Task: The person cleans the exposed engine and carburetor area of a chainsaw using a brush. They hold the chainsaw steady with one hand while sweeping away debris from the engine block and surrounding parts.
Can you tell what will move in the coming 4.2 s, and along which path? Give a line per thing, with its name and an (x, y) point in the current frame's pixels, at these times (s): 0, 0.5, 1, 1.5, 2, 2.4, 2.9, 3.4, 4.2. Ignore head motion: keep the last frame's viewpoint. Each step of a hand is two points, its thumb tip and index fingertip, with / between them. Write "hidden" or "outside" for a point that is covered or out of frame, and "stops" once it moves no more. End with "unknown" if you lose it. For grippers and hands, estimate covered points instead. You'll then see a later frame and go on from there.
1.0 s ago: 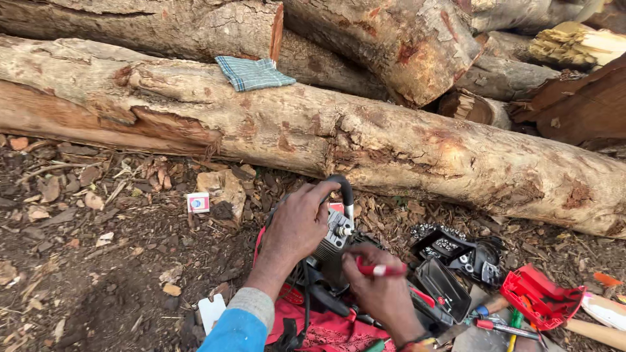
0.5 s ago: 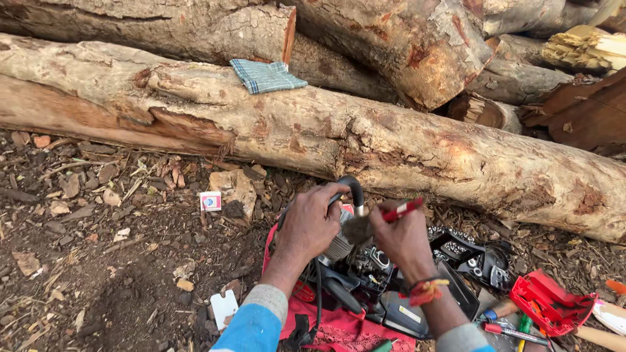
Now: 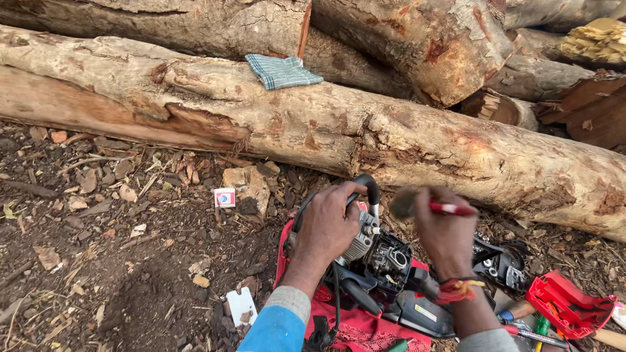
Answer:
red-handled paintbrush: (432, 207) (413, 247) (390, 246) (430, 226) (403, 215) (410, 220) (429, 219) (455, 241) (444, 236)
red and black chainsaw: (372, 266) (365, 270) (361, 268) (374, 269) (386, 264) (389, 262) (388, 261) (390, 266) (393, 268)
left hand: (353, 206)/(361, 190) (352, 205)/(360, 190) (351, 205)/(360, 191) (353, 208)/(359, 195) (358, 212)/(364, 198) (360, 211)/(366, 197) (358, 212)/(365, 198) (360, 216)/(367, 204) (361, 222)/(368, 207)
right hand: (418, 196)/(415, 199) (397, 237)/(395, 238) (389, 234)/(389, 244) (412, 223)/(409, 229) (394, 210)/(401, 222) (399, 218)/(401, 220) (415, 228)/(419, 228) (434, 246)/(431, 255) (424, 235)/(423, 240)

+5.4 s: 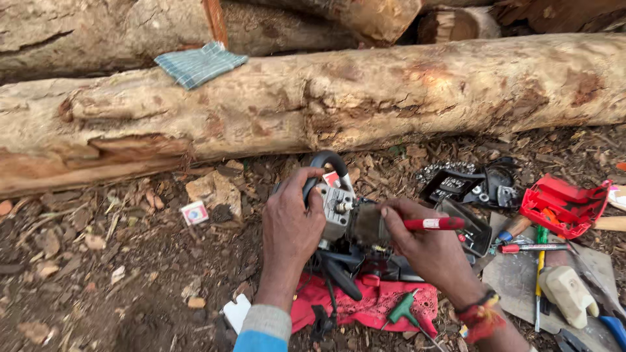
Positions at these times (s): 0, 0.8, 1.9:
red-handled paintbrush: (406, 224) (423, 283) (501, 236)
red and black chainsaw: (356, 240) (354, 237) (377, 235)
left hand: (313, 191)/(315, 173) (312, 191)/(313, 173) (324, 197)/(319, 227)
right hand: (381, 225)/(372, 221) (393, 275)/(388, 267) (464, 247)/(488, 225)

